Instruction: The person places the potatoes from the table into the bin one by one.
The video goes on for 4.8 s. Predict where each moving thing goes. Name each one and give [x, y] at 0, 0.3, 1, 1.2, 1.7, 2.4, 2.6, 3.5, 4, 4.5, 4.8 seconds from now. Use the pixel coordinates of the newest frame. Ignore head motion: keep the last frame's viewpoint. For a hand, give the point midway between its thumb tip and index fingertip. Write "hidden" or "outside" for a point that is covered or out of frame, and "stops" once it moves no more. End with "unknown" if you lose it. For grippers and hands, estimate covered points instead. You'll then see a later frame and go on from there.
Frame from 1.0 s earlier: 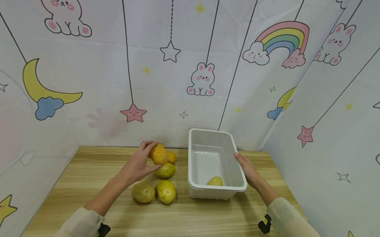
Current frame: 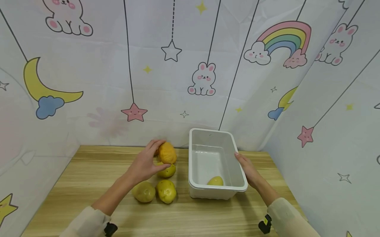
orange potato: [167, 153] [170, 154] [174, 154] [176, 155] [179, 155] [187, 158] [190, 160] [198, 165] [201, 170] [202, 172] [202, 174]
left hand: [165, 153] [169, 153] [172, 153] [174, 154] [177, 155] [184, 157] [187, 159] [196, 163] [198, 168] stops

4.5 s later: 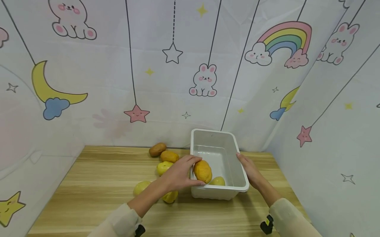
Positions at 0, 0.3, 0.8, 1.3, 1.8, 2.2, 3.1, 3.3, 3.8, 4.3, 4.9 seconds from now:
orange potato: [203, 172] [203, 174] [207, 182] stops

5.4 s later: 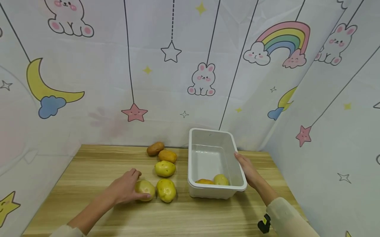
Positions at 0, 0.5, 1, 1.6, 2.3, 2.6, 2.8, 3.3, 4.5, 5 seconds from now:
large pale yellow potato: [145, 190] [144, 189] [144, 187] [144, 185] [144, 172] [146, 169] [147, 167] [148, 165] [152, 158] [155, 156]
left hand: [144, 184] [144, 184] [144, 183] [144, 181] [143, 170] [146, 167] [147, 166] [148, 163] [151, 157] [155, 154]

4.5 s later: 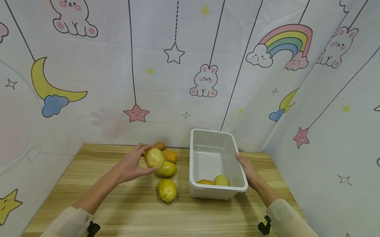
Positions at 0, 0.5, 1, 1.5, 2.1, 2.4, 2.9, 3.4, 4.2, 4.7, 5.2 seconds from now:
large pale yellow potato: [154, 159] [158, 156] [161, 154] [163, 153] [165, 151] [168, 150] [174, 150] [181, 151] [188, 158] [193, 162] [198, 166]
left hand: [153, 157] [156, 155] [159, 153] [161, 152] [164, 150] [166, 149] [171, 149] [178, 150] [186, 157] [191, 161] [196, 164]

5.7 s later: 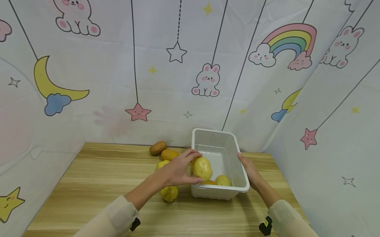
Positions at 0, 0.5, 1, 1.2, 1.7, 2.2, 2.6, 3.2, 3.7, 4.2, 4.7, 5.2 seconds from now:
large pale yellow potato: [202, 169] [204, 170] [205, 159] stops
left hand: [199, 167] [201, 167] [199, 165] [197, 165] [193, 164] [190, 162] [188, 163] [181, 164] [178, 168] [174, 172] [170, 177] [169, 181]

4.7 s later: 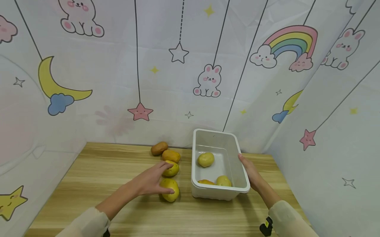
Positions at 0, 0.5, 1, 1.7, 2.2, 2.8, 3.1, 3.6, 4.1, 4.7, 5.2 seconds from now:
bright yellow potato: [170, 190] [170, 190] [170, 190] [169, 189] [170, 191] [170, 191] [170, 192] [169, 192] [170, 189] [170, 182] [169, 176]
left hand: [171, 177] [170, 181] [170, 184] [171, 187] [171, 188] [170, 189] [171, 189] [171, 189] [172, 187] [171, 180] [170, 175]

